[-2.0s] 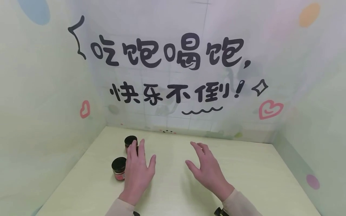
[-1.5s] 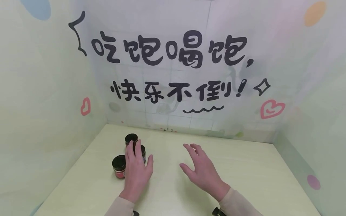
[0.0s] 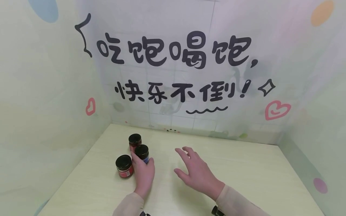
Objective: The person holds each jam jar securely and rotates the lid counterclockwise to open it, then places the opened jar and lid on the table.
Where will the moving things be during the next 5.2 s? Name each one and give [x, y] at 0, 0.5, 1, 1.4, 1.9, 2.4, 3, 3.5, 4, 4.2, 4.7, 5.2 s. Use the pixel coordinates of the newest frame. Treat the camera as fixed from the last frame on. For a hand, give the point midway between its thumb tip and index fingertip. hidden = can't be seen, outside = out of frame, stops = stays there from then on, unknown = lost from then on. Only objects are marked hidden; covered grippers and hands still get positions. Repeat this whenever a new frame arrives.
blue-labeled jam jar: [143, 155] [143, 155] [143, 155] [145, 154] [151, 154] [156, 155] [163, 156] [165, 159] [171, 164] [173, 165] [174, 165] [176, 167]
black jar lid with white underside: [142, 150] [142, 150] [143, 149] [146, 149] [152, 148] [158, 149] [166, 149] [170, 152] [177, 156] [179, 157] [180, 156] [183, 158]
left hand: [136, 153] [137, 154] [140, 154] [143, 153] [148, 152] [154, 153] [161, 154] [164, 158] [171, 163] [173, 163] [175, 164] [177, 166]
right hand: [171, 159] [170, 158] [169, 156] [168, 154] [166, 151] [167, 150] [170, 147] [169, 147] [170, 153] [172, 154] [173, 155] [174, 157]

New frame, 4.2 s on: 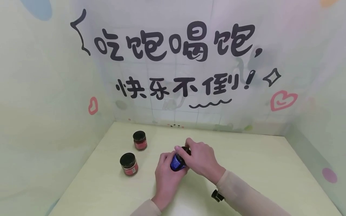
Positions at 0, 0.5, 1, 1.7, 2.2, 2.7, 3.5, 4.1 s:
black jar lid with white underside: [185, 152] [186, 152] [189, 154] [190, 156] [190, 158] stops
left hand: [179, 158] [180, 159] [183, 162] [186, 165] [185, 166] [185, 167] stops
right hand: [177, 150] [178, 150] [179, 153] [179, 156] [180, 159] [179, 160] [179, 162] [179, 163]

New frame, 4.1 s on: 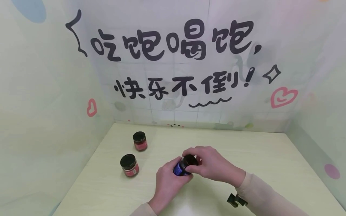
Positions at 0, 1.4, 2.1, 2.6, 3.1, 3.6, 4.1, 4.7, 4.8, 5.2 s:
blue-labeled jam jar: [183, 167] [183, 167] [182, 165] [179, 160] [174, 155] [173, 151] [171, 147] [168, 143] stops
black jar lid with white underside: [191, 160] [191, 160] [196, 159] [203, 162] [214, 168] [223, 174] [231, 178] [246, 179] [250, 180] [259, 182]
left hand: [185, 169] [185, 169] [182, 165] [178, 161] [173, 154] [171, 151] [168, 147] [166, 142] stops
right hand: [180, 164] [182, 164] [187, 161] [195, 165] [208, 170] [219, 177] [228, 182] [239, 176] [242, 177] [251, 180]

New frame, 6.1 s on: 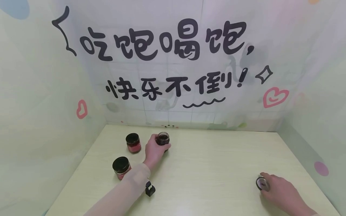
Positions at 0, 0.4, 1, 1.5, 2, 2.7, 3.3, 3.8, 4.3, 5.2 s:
left hand: [160, 140] [160, 141] [161, 142] [160, 142] [160, 140] [157, 139] [155, 140] [153, 140] [148, 143] [139, 152]
right hand: [257, 182] [257, 186] [260, 189] [259, 188] [254, 180] [244, 174] [235, 168] [228, 162] [219, 155] [208, 152]

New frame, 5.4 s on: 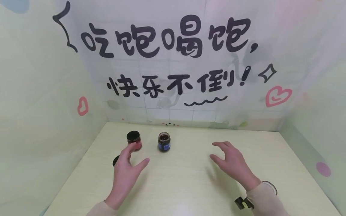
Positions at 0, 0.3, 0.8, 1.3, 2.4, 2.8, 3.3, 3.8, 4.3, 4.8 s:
left hand: [137, 151] [131, 150] [119, 152] [116, 156] [119, 164] [120, 165] [122, 166] [122, 166] [124, 167] [126, 166]
right hand: [207, 149] [204, 149] [199, 148] [194, 148] [182, 147] [179, 148] [176, 149] [174, 148] stops

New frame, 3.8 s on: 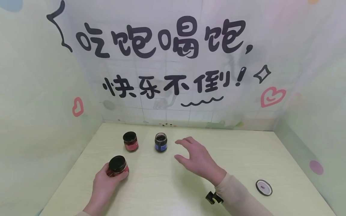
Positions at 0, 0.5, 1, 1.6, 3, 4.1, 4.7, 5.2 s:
red-labeled jam jar with black lid: [118, 167] [119, 168] [120, 167] [125, 165] [137, 168] [148, 170] [152, 170] [155, 172]
left hand: [119, 167] [121, 168] [122, 167] [126, 165] [138, 167] [149, 169] [154, 170] [157, 171]
right hand: [171, 149] [171, 149] [168, 150] [169, 148] [165, 150] [159, 152] [156, 155] [155, 158]

